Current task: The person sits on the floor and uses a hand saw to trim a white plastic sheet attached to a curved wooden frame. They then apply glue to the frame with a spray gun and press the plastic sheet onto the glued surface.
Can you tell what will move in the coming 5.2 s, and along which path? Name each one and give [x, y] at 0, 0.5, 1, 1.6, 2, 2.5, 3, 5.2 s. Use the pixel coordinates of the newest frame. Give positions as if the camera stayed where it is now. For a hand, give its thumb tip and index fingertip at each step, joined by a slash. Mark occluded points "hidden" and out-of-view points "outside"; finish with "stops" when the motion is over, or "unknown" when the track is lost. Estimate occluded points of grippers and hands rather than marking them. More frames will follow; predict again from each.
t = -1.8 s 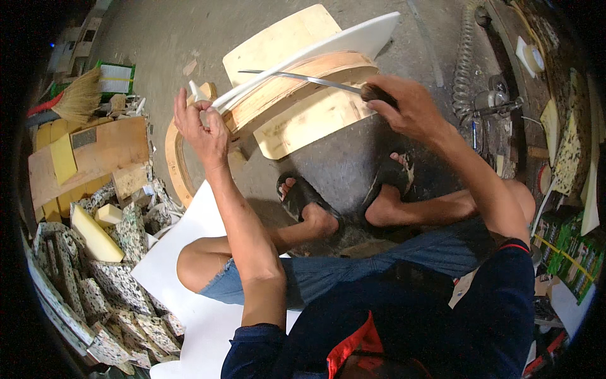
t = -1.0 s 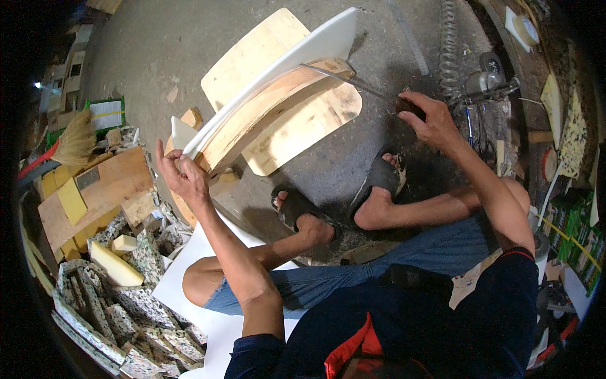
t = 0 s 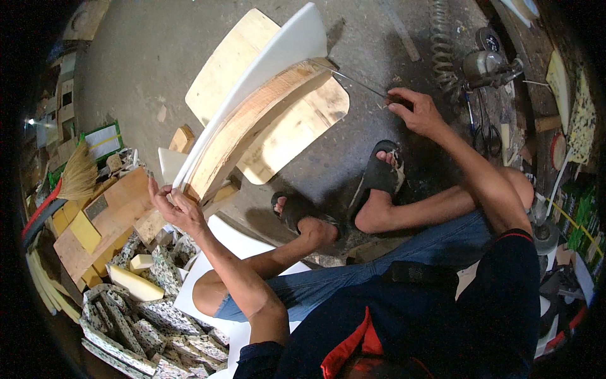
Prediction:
curved wooden frame with white foam lining: [242, 125] [245, 121] [245, 122] [252, 106] [202, 126] [172, 154] [265, 167] [274, 252]
long knife with wooden handle: [369, 89] [371, 91] [374, 89] [400, 111] [388, 99] hidden hidden [498, 354]
white foam sheet offcut: [254, 76] [253, 71] [238, 61] [239, 30] [196, 40] hidden [179, 5] [204, 165]
left hand: [172, 190]/[172, 190] [172, 192]/[166, 184] [173, 193]/[172, 189] [269, 127]/[237, 93] [187, 181]/[157, 143] [183, 290]/[100, 277] [270, 280]/[193, 279] outside
right hand: [391, 104]/[390, 94] [387, 102]/[386, 95] [390, 104]/[391, 98] [410, 136]/[406, 139] [396, 118]/[382, 120] unknown

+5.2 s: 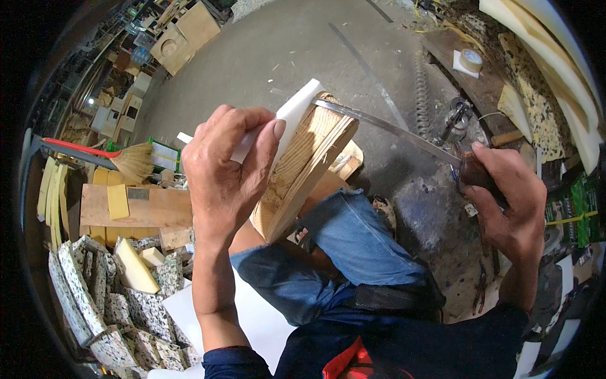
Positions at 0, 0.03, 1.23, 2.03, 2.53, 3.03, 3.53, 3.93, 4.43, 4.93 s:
curved wooden frame with white foam lining: [298, 171] [298, 170] [300, 162] [303, 164] [326, 125] [314, 148] [290, 135] [301, 122] [300, 107] [301, 105]
long knife with wooden handle: [421, 144] [422, 144] [388, 114] [426, 177] [429, 198] stops
white foam sheet offcut: [284, 118] [284, 118] [287, 109] [179, 177] [220, 198] stops
left hand: [277, 125]/[267, 123] [277, 124]/[268, 122] [281, 119]/[272, 114] [145, 106]/[131, 101] [339, 161]/[298, 114] [309, 200]/[273, 149] [282, 182]/[243, 159] [297, 157]/[252, 138] [300, 144]/[250, 123] [296, 129]/[264, 126]
right hand: [469, 187]/[473, 142] [468, 186]/[473, 141] [448, 162]/[449, 122] [439, 209]/[443, 199] [369, 70]/[326, 61] [342, 41]/[312, 84] [284, 19]/[290, 34] [292, 160]/[268, 96] [302, 118]/[276, 71] [329, 78]/[331, 57]

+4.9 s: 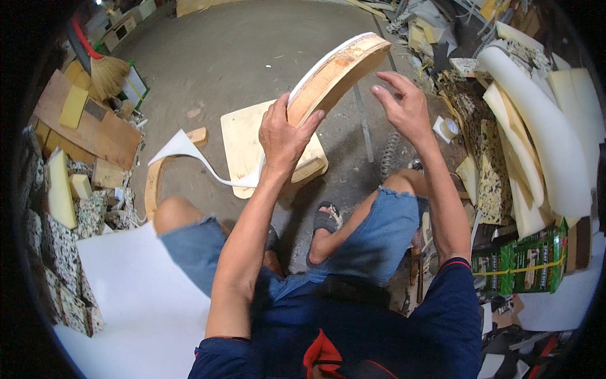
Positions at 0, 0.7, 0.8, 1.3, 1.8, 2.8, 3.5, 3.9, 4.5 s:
curved wooden frame with white foam lining: [317, 99] [304, 124] [297, 120] [337, 100] [350, 114] [296, 118] [260, 110] [256, 120] [295, 86]
white foam sheet offcut: [201, 157] [201, 157] [201, 157] [201, 157] [216, 169] [204, 144] [182, 117] [218, 82] [218, 82]
left hand: [321, 114]/[289, 98] [312, 104]/[299, 97] [305, 103]/[293, 94] [292, 112]/[281, 105] [246, 183]/[231, 195] [232, 180]/[229, 180] [197, 180]/[220, 158] [187, 162]/[203, 150] [241, 97]/[258, 85]
right hand: [372, 91]/[378, 78] [329, 103]/[309, 107] [322, 100]/[307, 106] [346, 104]/[330, 93] [379, 89]/[369, 79] [368, 108]/[348, 91] [329, 102]/[313, 86] [325, 108]/[302, 106] [332, 87]/[312, 87]

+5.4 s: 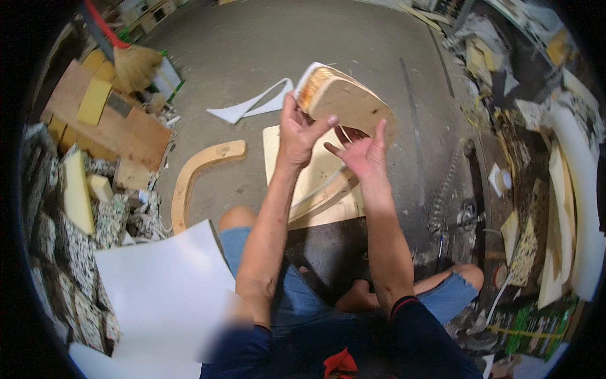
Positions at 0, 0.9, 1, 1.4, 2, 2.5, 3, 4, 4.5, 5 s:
curved wooden frame with white foam lining: [350, 114] [381, 151] [379, 161] [363, 193] [354, 196] [320, 195] [304, 107] [295, 122] [297, 107] [294, 106]
metal spray gun with coiled hose: [467, 215] [467, 215] [467, 215] [467, 215] [467, 215] [467, 215] [467, 215] [469, 213] [449, 197] [372, 122]
left hand: [336, 119]/[313, 89] [309, 127]/[303, 125] [281, 174]/[289, 176] [293, 205]/[308, 207] [293, 205]/[311, 204] [308, 176]/[324, 170] [277, 126]/[267, 110] [288, 142]/[267, 132] [281, 115]/[271, 112] [275, 113]/[270, 109]
right hand: [387, 119]/[352, 115] [382, 135]/[407, 124] [388, 135]/[411, 126] [397, 152]/[417, 150] [344, 205]/[347, 185] [320, 209]/[329, 178] [287, 150]/[319, 130] [459, 219]/[478, 229] [466, 199]/[468, 203] [388, 136]/[383, 129]

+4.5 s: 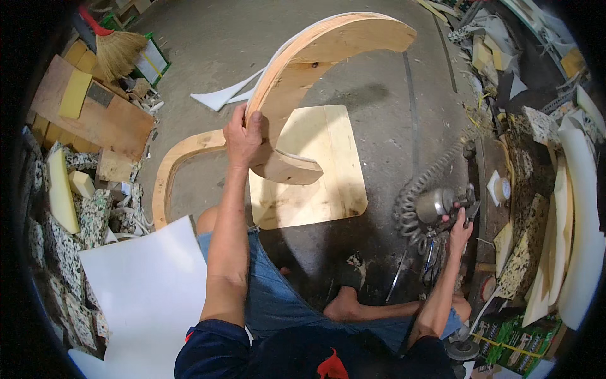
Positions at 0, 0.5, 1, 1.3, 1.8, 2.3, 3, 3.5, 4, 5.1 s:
curved wooden frame with white foam lining: [279, 99] [275, 98] [275, 97] [276, 96] [274, 93] [273, 86] [274, 90] [275, 91] [271, 106] [278, 106]
metal spray gun with coiled hose: [445, 205] [366, 129] [357, 125] [365, 127] [392, 115] [419, 116] [416, 135] [422, 128] [371, 169] [370, 152]
left hand: [260, 109]/[250, 104] [252, 107]/[249, 101] [255, 106]/[251, 101] [252, 106]/[249, 101] [245, 110]/[244, 105] [236, 114]/[238, 107] [233, 112]/[242, 108] [232, 110]/[247, 105] [231, 109]/[250, 102] [234, 112]/[256, 104]
right hand: [462, 209]/[464, 211] [384, 147]/[379, 137] [383, 133]/[374, 123] [395, 135]/[377, 130] [441, 108]/[411, 100] [475, 110]/[445, 104] [454, 127]/[431, 138] [448, 117]/[434, 130] [393, 180]/[387, 159] [403, 174]/[390, 151]

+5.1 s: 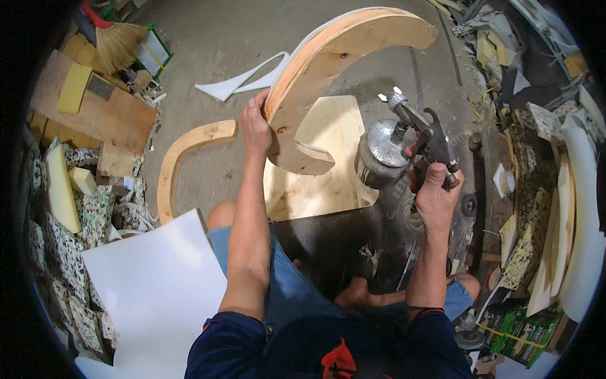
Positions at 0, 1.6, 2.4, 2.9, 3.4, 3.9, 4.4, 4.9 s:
curved wooden frame with white foam lining: [295, 95] [296, 89] [296, 116] [285, 129] [223, 85] [212, 109] [201, 149] [196, 187]
metal spray gun with coiled hose: [398, 142] [442, 148] [430, 204] [407, 240] [418, 249] [430, 252] [438, 217] [450, 189]
left hand: [251, 99]/[271, 92] [250, 105]/[264, 98] [294, 23]/[297, 34] [268, 21]/[267, 22] [59, 81]/[92, 11] unknown
right hand: [435, 164]/[415, 142] [476, 146]/[458, 152] [453, 213]/[433, 210] [425, 248]/[411, 232] [469, 244]/[417, 242] [458, 250]/[430, 244] [466, 209]/[438, 208] [473, 174]/[452, 175]

